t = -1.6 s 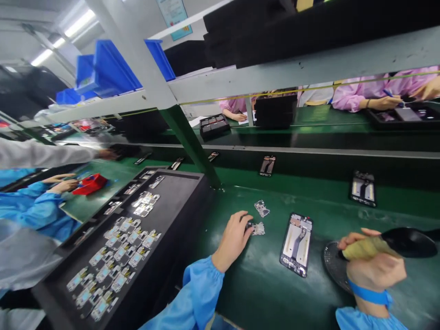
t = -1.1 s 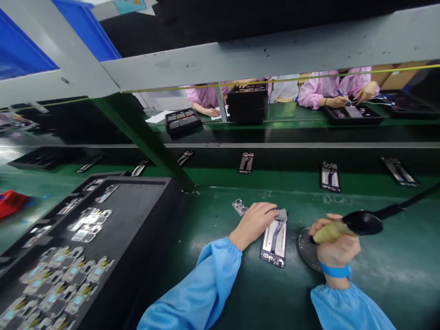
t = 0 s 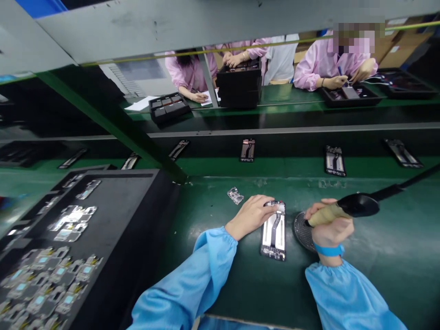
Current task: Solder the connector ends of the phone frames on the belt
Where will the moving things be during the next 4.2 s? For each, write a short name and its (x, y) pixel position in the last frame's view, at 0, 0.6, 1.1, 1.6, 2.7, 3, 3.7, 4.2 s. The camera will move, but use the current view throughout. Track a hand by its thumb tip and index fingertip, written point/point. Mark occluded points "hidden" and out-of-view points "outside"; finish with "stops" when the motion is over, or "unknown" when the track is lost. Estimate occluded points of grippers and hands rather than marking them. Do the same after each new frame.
tape-wrapped electric screwdriver: (338, 210) (334, 209) (316, 207) (344, 203) (303, 209) (297, 210) (334, 206) (314, 218)
phone frame with black flex cable: (274, 231) (275, 254) (273, 254) (274, 249) (261, 251) (258, 250) (267, 245) (256, 247)
small metal cover plate: (276, 208) (279, 227) (280, 228) (280, 227) stops
left hand: (274, 216)/(278, 211) (277, 233)/(280, 228) (277, 234)/(281, 228) (277, 233)/(281, 228) (269, 233)/(272, 228) stops
right hand: (351, 222)/(323, 203) (348, 222)/(314, 200) (323, 218)/(300, 200) (356, 217)/(324, 198) (308, 220)/(287, 202) (301, 224)/(283, 204) (341, 217)/(315, 200) (323, 227)/(295, 210)

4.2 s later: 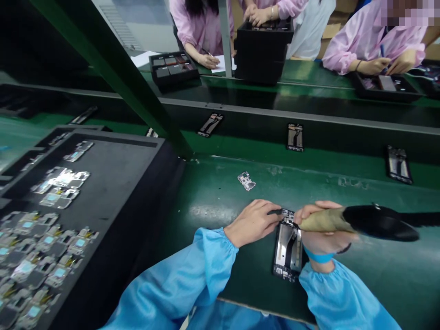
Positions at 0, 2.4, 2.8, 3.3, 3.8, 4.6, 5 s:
tape-wrapped electric screwdriver: (347, 220) (353, 207) (360, 208) (360, 207) (360, 207) (359, 208) (359, 211)
phone frame with black flex cable: (288, 246) (333, 155) stops
phone frame with black flex cable: (295, 138) (284, 210) (282, 212) (282, 212) (282, 212) (286, 241) (290, 251)
small metal cover plate: (246, 181) (246, 181) (252, 189) (285, 188) (284, 191) (290, 215) (293, 224)
left hand: (278, 224)/(282, 219) (287, 236)/(289, 220) (243, 191)/(254, 187) (279, 192)/(282, 185) (281, 196)/(282, 191) (286, 218)/(288, 212) (290, 228)/(291, 221)
right hand: (359, 232)/(321, 207) (362, 213)/(337, 199) (377, 223)/(341, 199) (376, 221)/(341, 198) (374, 219)/(340, 199) (374, 219)/(340, 199) (376, 227)/(335, 200)

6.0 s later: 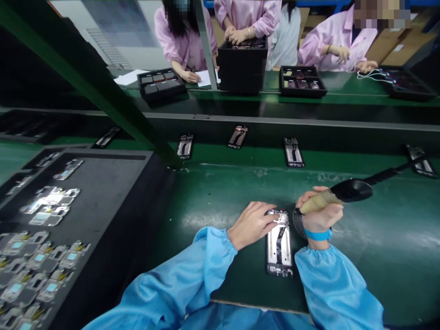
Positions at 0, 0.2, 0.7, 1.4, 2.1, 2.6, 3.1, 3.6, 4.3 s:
tape-wrapped electric screwdriver: (332, 195) (331, 195) (308, 200) (343, 201) (333, 195) (330, 209) (303, 210) (350, 206) (349, 205)
phone frame with black flex cable: (279, 242) (279, 243) (267, 246) (267, 244) (265, 243) (255, 245) (238, 247) (271, 183) (312, 147)
phone frame with black flex cable: (238, 137) (238, 137) (238, 137) (238, 137) (238, 137) (238, 137) (238, 137) (238, 137) (268, 142)
small metal cover plate: (280, 217) (279, 218) (277, 217) (279, 218) (279, 216) (280, 215) (275, 215) (276, 167) hidden
left hand: (276, 224)/(277, 218) (269, 224)/(272, 219) (270, 226)/(273, 218) (271, 225)/(271, 219) (270, 223)/(271, 218) (269, 222)/(272, 218) (269, 221)/(271, 217) (278, 201)/(280, 195) (269, 153)/(270, 148)
right hand: (342, 208)/(314, 191) (340, 208)/(313, 191) (317, 212)/(292, 193) (346, 213)/(312, 192) (343, 206)/(315, 190) (341, 224)/(307, 197) (308, 224)/(285, 204) (370, 225)/(326, 196) (359, 216)/(324, 195)

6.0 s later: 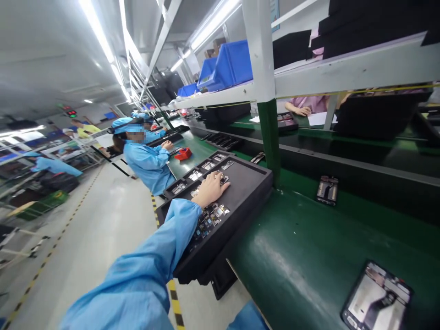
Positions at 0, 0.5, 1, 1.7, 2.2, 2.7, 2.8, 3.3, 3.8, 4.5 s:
phone frame with black flex cable: (377, 301) (377, 301) (377, 301) (377, 301) (377, 301) (377, 301) (377, 301) (383, 315) outside outside
small metal cover plate: hidden hidden (259, 205) (299, 262) (368, 273) (388, 282) (388, 282) (390, 288) (399, 326) outside
small metal cover plate: hidden hidden (280, 189) (329, 229) stops
left hand: (226, 183)/(221, 176) (220, 176)/(216, 178) (267, 180)/(260, 181) (292, 243)/(293, 244) (356, 272)/(361, 265) (375, 283)/(382, 280) (374, 281)/(381, 278) (380, 295)/(386, 288) outside/(398, 327) outside/(398, 329)

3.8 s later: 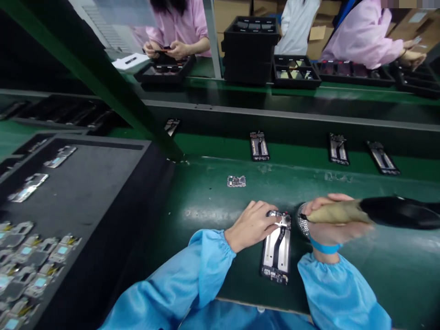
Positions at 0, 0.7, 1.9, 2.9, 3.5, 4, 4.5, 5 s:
tape-wrapped electric screwdriver: (361, 212) (330, 207) (313, 205) (352, 201) (332, 218) (314, 217) (313, 217) (309, 222)
phone frame with black flex cable: (277, 247) (276, 247) (272, 248) (281, 245) (272, 248) (265, 250) stops
left hand: (278, 226)/(281, 220) (279, 227)/(281, 221) (270, 227)/(273, 220) stops
right hand: (373, 227)/(330, 197) (340, 221)/(311, 199) (322, 219)/(295, 197) (364, 214)/(330, 194) (351, 236)/(310, 205) (324, 227)/(292, 206) (326, 230)/(292, 206) (320, 234)/(289, 207)

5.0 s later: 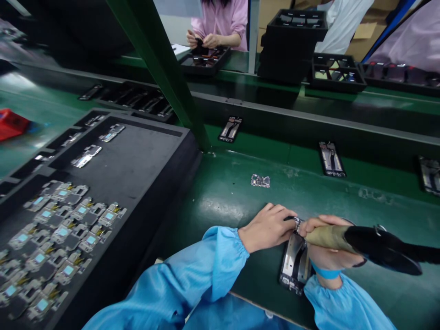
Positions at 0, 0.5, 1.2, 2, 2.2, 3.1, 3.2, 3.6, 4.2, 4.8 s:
tape-wrapped electric screwdriver: (349, 239) (416, 245) (432, 240) (396, 228) (389, 224) (384, 226) stops
phone frame with black flex cable: (296, 258) (309, 256) (354, 143) stops
phone frame with black flex cable: (331, 159) (331, 159) (365, 158) (342, 149) (343, 149) (281, 228) stops
small metal cover plate: (260, 181) (260, 181) (260, 181) (260, 181) (260, 181) (260, 181) (260, 181) (271, 187) (289, 206) (290, 205)
left hand: (294, 232)/(294, 227) (300, 274)/(301, 262) (331, 178)/(341, 169) (334, 168)/(339, 167) (334, 167)/(339, 167) (286, 236)/(292, 228) (271, 210)/(277, 205) (266, 193)/(270, 189) (282, 209)/(284, 204) (282, 211)/(287, 203)
right hand: (364, 256)/(324, 219) outside/(378, 222) outside/(388, 220) (416, 247)/(366, 214) (408, 241)/(362, 213) (406, 245)/(358, 212) (405, 245)/(358, 212) (406, 245)/(359, 212) (406, 245)/(359, 212) (410, 247)/(362, 213)

